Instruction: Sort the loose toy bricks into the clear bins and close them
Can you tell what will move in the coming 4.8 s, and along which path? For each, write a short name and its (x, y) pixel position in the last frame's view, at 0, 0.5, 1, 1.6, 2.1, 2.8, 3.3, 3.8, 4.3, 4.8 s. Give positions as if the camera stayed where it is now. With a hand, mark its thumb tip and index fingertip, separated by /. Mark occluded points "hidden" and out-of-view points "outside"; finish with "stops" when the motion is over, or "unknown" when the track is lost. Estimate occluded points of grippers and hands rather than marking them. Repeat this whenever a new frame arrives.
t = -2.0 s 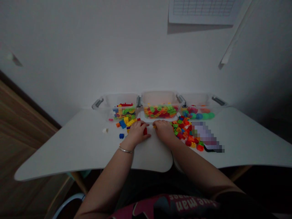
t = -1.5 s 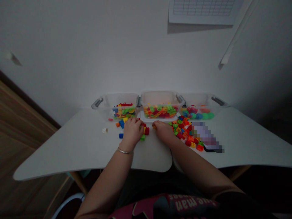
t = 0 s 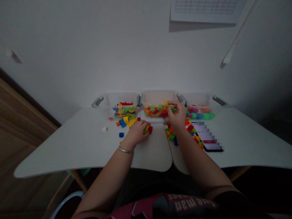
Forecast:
red brick: (151, 129) (150, 129) (150, 129) (150, 128) (152, 129) (155, 127) (167, 104) hidden hidden hidden
right hand: (169, 106)/(166, 104) (167, 101)/(165, 102) (166, 105)/(165, 101) (154, 127)/(151, 127) (155, 128)/(154, 128) (158, 128)/(156, 127) (170, 109)/(167, 106) (175, 105)/(172, 103) (171, 110)/(171, 103) (157, 120)/(155, 111)

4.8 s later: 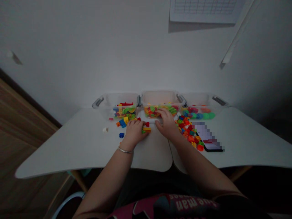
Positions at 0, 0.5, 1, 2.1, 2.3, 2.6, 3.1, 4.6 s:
red brick: (147, 124) (147, 125) hidden (163, 117) (173, 106) (177, 99) hidden hidden
right hand: (157, 120)/(155, 112) (155, 131)/(148, 123) (157, 129)/(150, 124) (162, 119)/(160, 117) (172, 109)/(170, 109) (177, 101)/(175, 100) (174, 103)/(171, 102) (155, 130)/(149, 125)

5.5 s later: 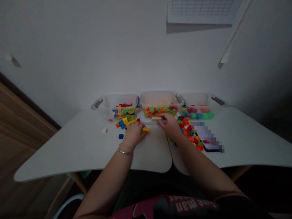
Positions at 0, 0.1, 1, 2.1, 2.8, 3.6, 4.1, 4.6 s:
long tan brick: (156, 118) (162, 110) hidden hidden hidden hidden hidden hidden
long yellow brick: (146, 130) (146, 129) (146, 128) (146, 125) (147, 126) (166, 102) (166, 103) hidden
left hand: (145, 132)/(145, 128) (145, 131)/(145, 127) (144, 130)/(145, 125) (145, 127)/(145, 124) (146, 128)/(146, 125) (144, 127)/(144, 126) (143, 126)/(144, 126) (141, 126)/(142, 126)
right hand: (159, 120)/(157, 118) (165, 113)/(163, 110) (177, 103)/(174, 102) (151, 125)/(150, 118) (148, 128)/(149, 126) (170, 101)/(169, 98) (170, 103)/(169, 102) (171, 105)/(170, 99)

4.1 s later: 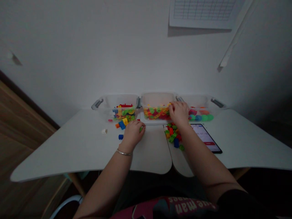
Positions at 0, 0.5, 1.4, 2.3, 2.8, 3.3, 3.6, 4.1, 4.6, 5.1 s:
green brick: (141, 129) (142, 129) (145, 128) (147, 131) (148, 130) (154, 121) (171, 104) hidden hidden hidden
green brick: hidden hidden (147, 137) (147, 137) (147, 137) (147, 137) (147, 137) (146, 134) (146, 131) (146, 129)
left hand: (144, 127)/(144, 127) (141, 127)/(142, 127) (143, 129)/(145, 127) (143, 129)/(143, 129) (144, 130)/(144, 129) (149, 133)/(146, 130) (151, 142)/(148, 133) (149, 137)/(147, 133) (148, 134)/(147, 129) (147, 132)/(147, 128)
right hand: (170, 105)/(170, 103) (171, 106)/(171, 101) (151, 132)/(147, 125) (150, 130)/(147, 126) (150, 134)/(149, 129) (155, 121)/(156, 121) (172, 106)/(172, 104) (173, 103)/(171, 107) (171, 104)/(171, 105) (165, 115)/(162, 111)

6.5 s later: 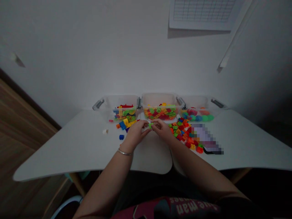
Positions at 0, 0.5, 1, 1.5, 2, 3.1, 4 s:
green brick: (150, 125) (171, 102) hidden hidden hidden hidden hidden
bunch of blue and yellow bricks: (125, 124) (125, 124) (125, 124) (125, 124) (127, 123) hidden (137, 122)
red brick: hidden hidden hidden hidden hidden (137, 137) (147, 139)
left hand: (149, 129)/(148, 125) (142, 127)/(143, 127) (141, 128)/(138, 122) (141, 127)/(142, 125) (139, 127)/(135, 120) unknown
right hand: (151, 124)/(152, 122) (171, 101)/(173, 100) (171, 104)/(170, 106) (172, 105)/(169, 103) (152, 128)/(150, 120) (149, 134)/(147, 126) (145, 142)/(141, 132)

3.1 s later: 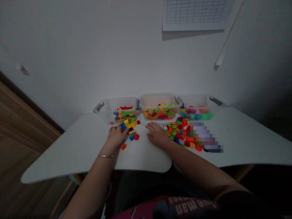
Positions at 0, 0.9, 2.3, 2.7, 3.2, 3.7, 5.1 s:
bunch of blue and yellow bricks: hidden (135, 123) (148, 129) (148, 128) (147, 129) (147, 130) (147, 132)
red brick: (136, 137) (146, 139) hidden hidden hidden hidden (157, 133)
long dark blue brick: hidden hidden (149, 129) (151, 129) (150, 129) (150, 129) (164, 104)
right hand: (148, 134)/(146, 127) (144, 142)/(140, 133) (152, 132)/(148, 125) (153, 130)/(150, 124) (154, 129)/(152, 128) (152, 129)/(152, 130) (165, 106)/(165, 104)

